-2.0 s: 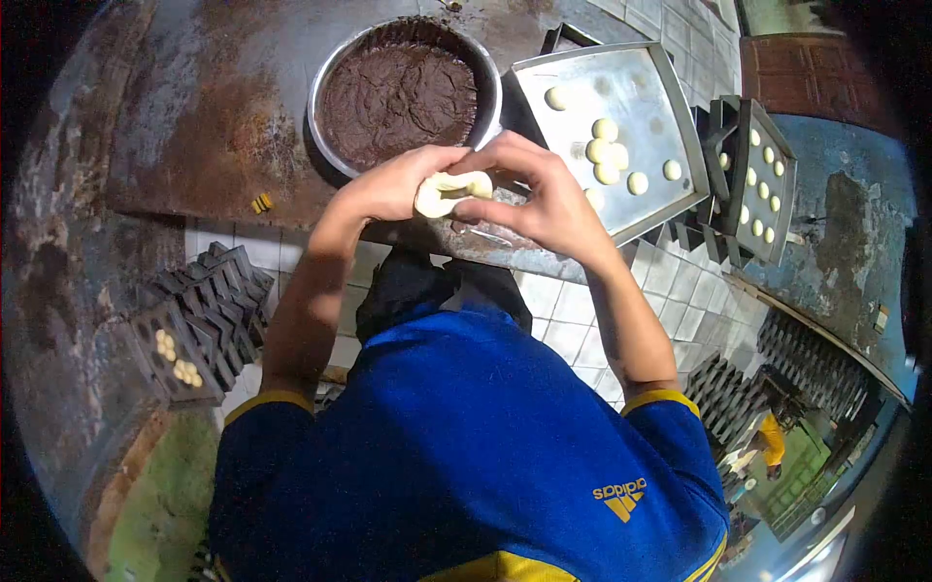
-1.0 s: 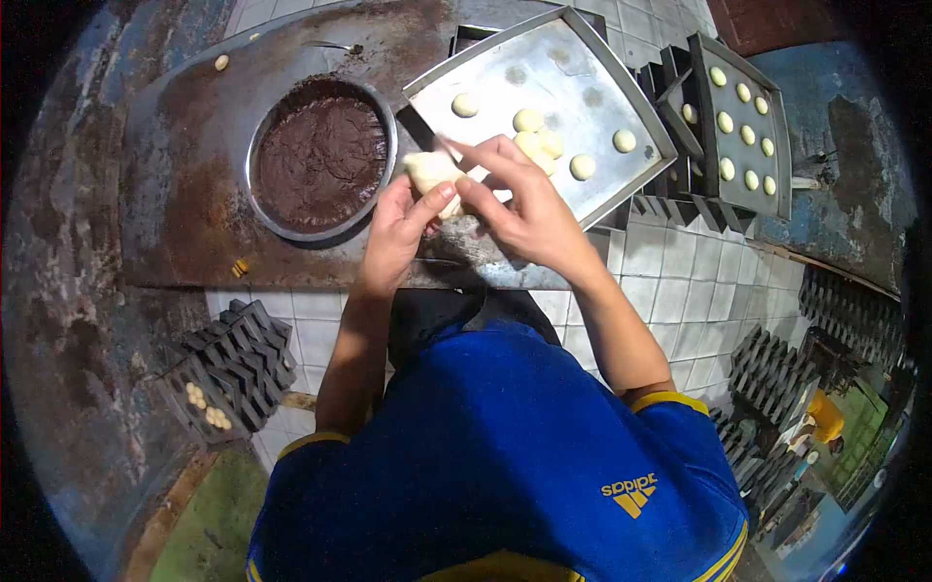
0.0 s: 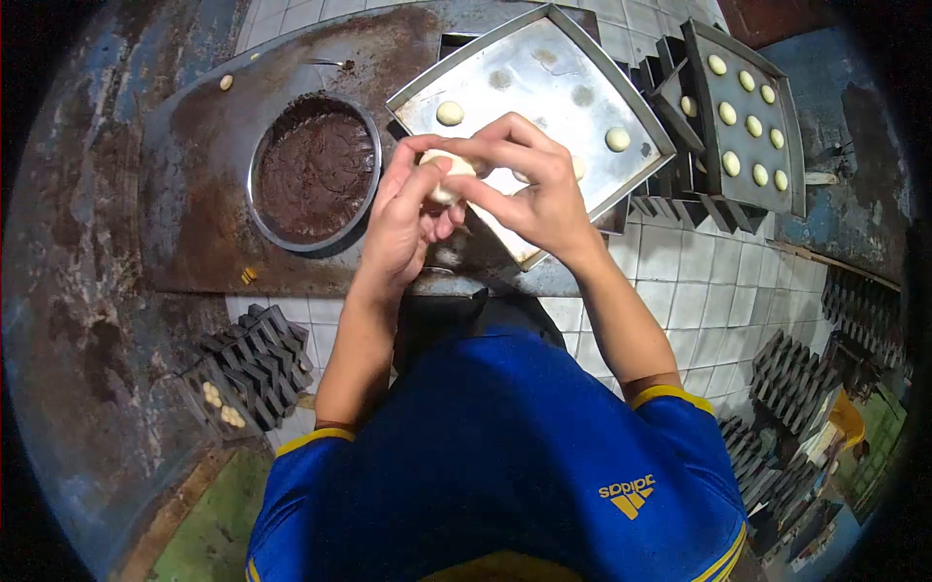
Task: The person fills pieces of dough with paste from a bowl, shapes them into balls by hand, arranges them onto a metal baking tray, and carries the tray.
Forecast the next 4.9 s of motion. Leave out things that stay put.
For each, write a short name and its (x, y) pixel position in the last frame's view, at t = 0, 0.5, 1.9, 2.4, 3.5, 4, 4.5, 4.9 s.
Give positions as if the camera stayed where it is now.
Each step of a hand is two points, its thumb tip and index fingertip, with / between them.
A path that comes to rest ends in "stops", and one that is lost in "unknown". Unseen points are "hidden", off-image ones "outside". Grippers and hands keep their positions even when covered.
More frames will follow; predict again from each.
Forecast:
pale dough ball: (446, 175) (466, 137) (581, 91) stops
pale dough ball: (527, 169) (527, 169) (527, 169) (528, 171) (423, 161) (324, 230) (284, 263) (277, 266)
metal spoon: hidden hidden hidden hidden hidden hidden (402, 256) (342, 187)
left hand: (445, 162)/(450, 146) (524, 134)/(492, 81) (437, 213)/(408, 167) (494, 178)/(488, 144) (360, 122)/(388, 143) (312, 225)/(301, 190) (281, 275)/(270, 257) (268, 271)/(258, 259)
right hand: (453, 196)/(444, 153) (467, 144)/(480, 101) (564, 97)/(578, 72) (534, 169)/(527, 151) (376, 173)/(387, 157) (233, 210)/(252, 204) (394, 263)/(394, 253) (344, 190)/(336, 187)

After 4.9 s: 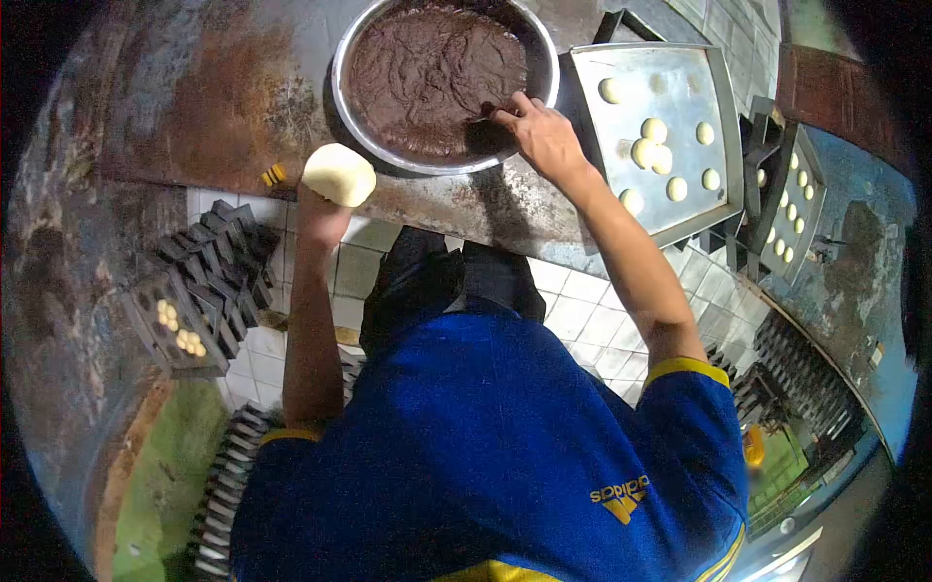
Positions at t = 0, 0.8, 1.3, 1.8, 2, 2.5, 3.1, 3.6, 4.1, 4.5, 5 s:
pale dough ball: (338, 175) (330, 179) (362, 173) (378, 155) (400, 167) (469, 213) (563, 234) (694, 255) (742, 257) (795, 263) (846, 317)
metal spoon: (495, 113) (487, 125) (411, 154) (467, 175) (514, 214) (518, 221) (523, 229) stops
left hand: (350, 185)/(336, 164) (367, 181)/(349, 171) (399, 177)/(382, 164) (404, 159)/(399, 143) (422, 172)/(416, 153) (474, 225)/(479, 198) (547, 240)/(549, 181) (634, 209)/(639, 184) (707, 219)/(694, 193) (785, 248)/(785, 219) (814, 304)/(832, 264)
right hand: (519, 126)/(501, 115) (504, 135)/(509, 128) (460, 171)/(428, 155) (492, 216)/(483, 188) (524, 233)/(526, 216) (471, 249)/(475, 174) (563, 215)/(550, 183) (669, 246)/(679, 207) (700, 250)/(717, 218) (746, 250)/(742, 202) (801, 292)/(789, 240)

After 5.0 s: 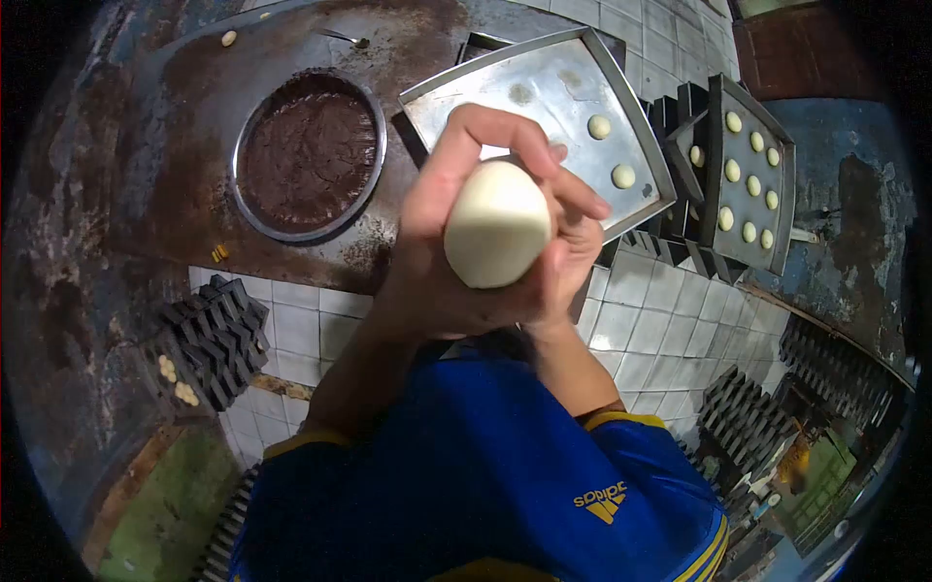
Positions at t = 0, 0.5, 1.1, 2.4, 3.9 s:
pale dough ball: (497, 223) (486, 171) (482, 168) hidden (484, 171)
pale dough ball: (521, 168) (521, 168) (521, 168) (452, 160) (253, 243)
metal spoon: (416, 277) (416, 277) (416, 277) hidden (351, 193)
left hand: (563, 249)/(534, 150) (503, 175)/(486, 129) (387, 242)/(358, 206) (382, 118)/(426, 143) (240, 250)/(237, 235)
right hand: (508, 237)/(489, 172) (477, 189)/(479, 144) (458, 195)/(463, 148) (411, 155)/(423, 149) (342, 196)/(350, 194)

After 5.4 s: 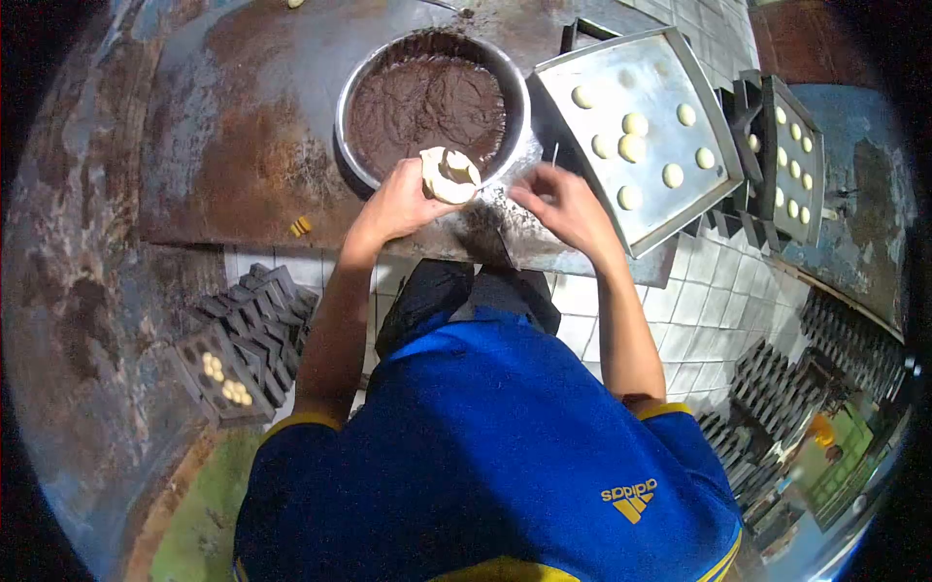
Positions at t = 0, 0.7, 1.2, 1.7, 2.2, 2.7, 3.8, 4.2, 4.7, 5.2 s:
pale dough ball: (450, 175) (510, 172) (509, 151) (555, 108) (615, 98) (670, 132) (656, 132) (653, 122) (662, 127) (662, 127)
pale dough ball: (632, 147) (632, 147) (632, 147) (632, 147) (632, 147) (632, 147) (632, 147) (632, 147) (635, 156) (620, 132)
left hand: (466, 198)/(461, 178) (536, 195)/(542, 164) (528, 142)/(541, 160) (582, 128)/(586, 122) (694, 163)/(691, 116) (791, 204)/(787, 121) (664, 152)/(657, 98) (634, 165)/(626, 134) (646, 126)/(639, 117) (608, 74)/(641, 85)
right hand: (513, 197)/(524, 176) (597, 235)/(599, 202) (579, 240)/(596, 191) (631, 222)/(666, 171) (714, 185)/(695, 153) (732, 161)/(727, 135) (674, 132)/(675, 113) (673, 129)/(670, 104) (659, 154)/(653, 151) (652, 94)/(642, 99)

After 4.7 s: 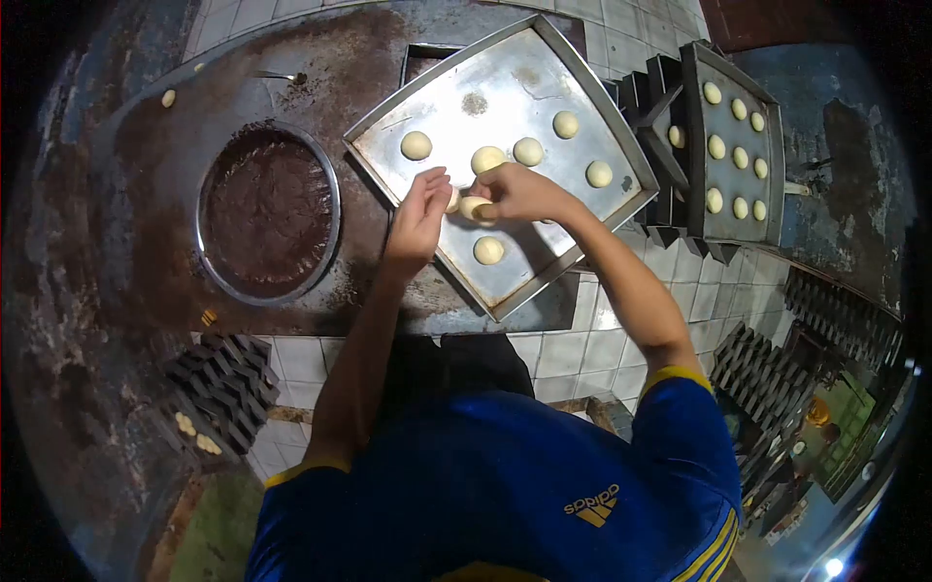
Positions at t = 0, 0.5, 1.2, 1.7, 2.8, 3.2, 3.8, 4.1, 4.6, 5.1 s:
pale dough ball: (475, 208) (354, 242) (259, 305) (228, 313) (226, 317) (225, 296) (229, 335) (214, 343) (207, 344) (190, 360)
metal spoon: hidden hidden (363, 316) (295, 298) (195, 330) (299, 307) (378, 314) stops
left hand: (443, 188)/(444, 173) (253, 231)/(307, 211) (255, 319)/(248, 302) (229, 326)/(220, 311) (222, 328)/(215, 313) (221, 303)/(224, 292) (236, 357)/(235, 327) (212, 397)/(203, 340) (186, 375)/(189, 334) (170, 390)/(178, 356)
right hand: (482, 212)/(481, 205) (314, 223)/(321, 223) (354, 319)/(374, 310) (313, 316)/(312, 299) (216, 351)/(189, 335) (311, 336)/(296, 319) (219, 383)/(189, 339) (194, 373)/(202, 355) (192, 457)/(152, 354) (178, 387)/(177, 368)

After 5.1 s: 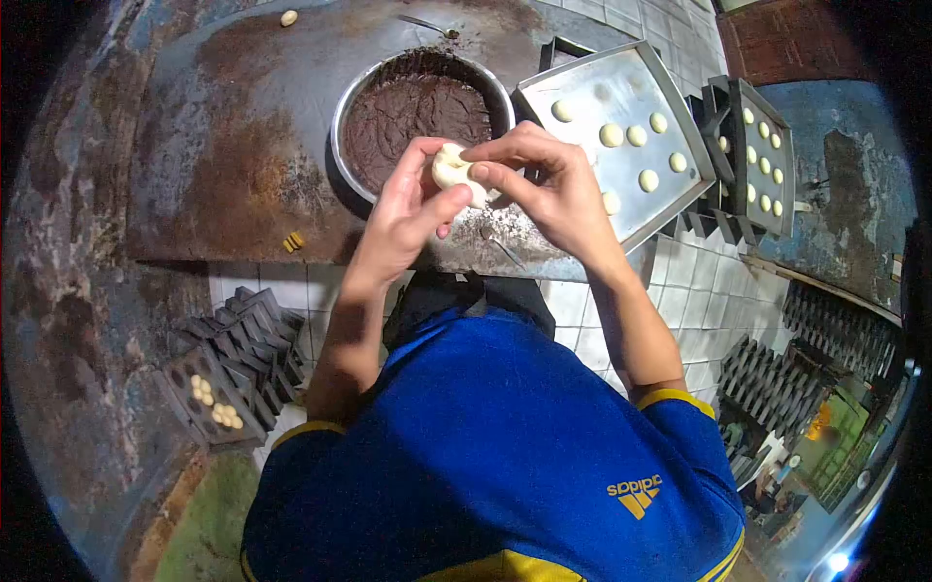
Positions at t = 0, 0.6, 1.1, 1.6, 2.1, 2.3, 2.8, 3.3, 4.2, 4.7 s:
pale dough ball: (459, 173) (519, 135) (687, 113) (659, 105) (613, 78) (601, 88) stops
pale dough ball: (610, 135) (610, 135) (610, 135) (610, 135) (610, 135) (610, 135) (610, 135) (609, 136) (558, 151) (498, 209)
left hand: (460, 179)/(461, 156) (522, 139)/(499, 104) (728, 133)/(709, 80) (664, 114)/(659, 80) (612, 113)/(598, 68) (545, 161)/(525, 133) (455, 182)/(444, 170) (398, 220)/(385, 205) (535, 90)/(581, 114) (533, 221)/(523, 182)
right hand: (480, 176)/(473, 161) (536, 139)/(523, 120) (694, 130)/(682, 108) (691, 119)/(686, 102) (606, 95)/(603, 78) (583, 94)/(594, 71) (587, 178)/(588, 163) (616, 137)/(616, 132) (584, 117)/(581, 119) (524, 155)/(522, 155)

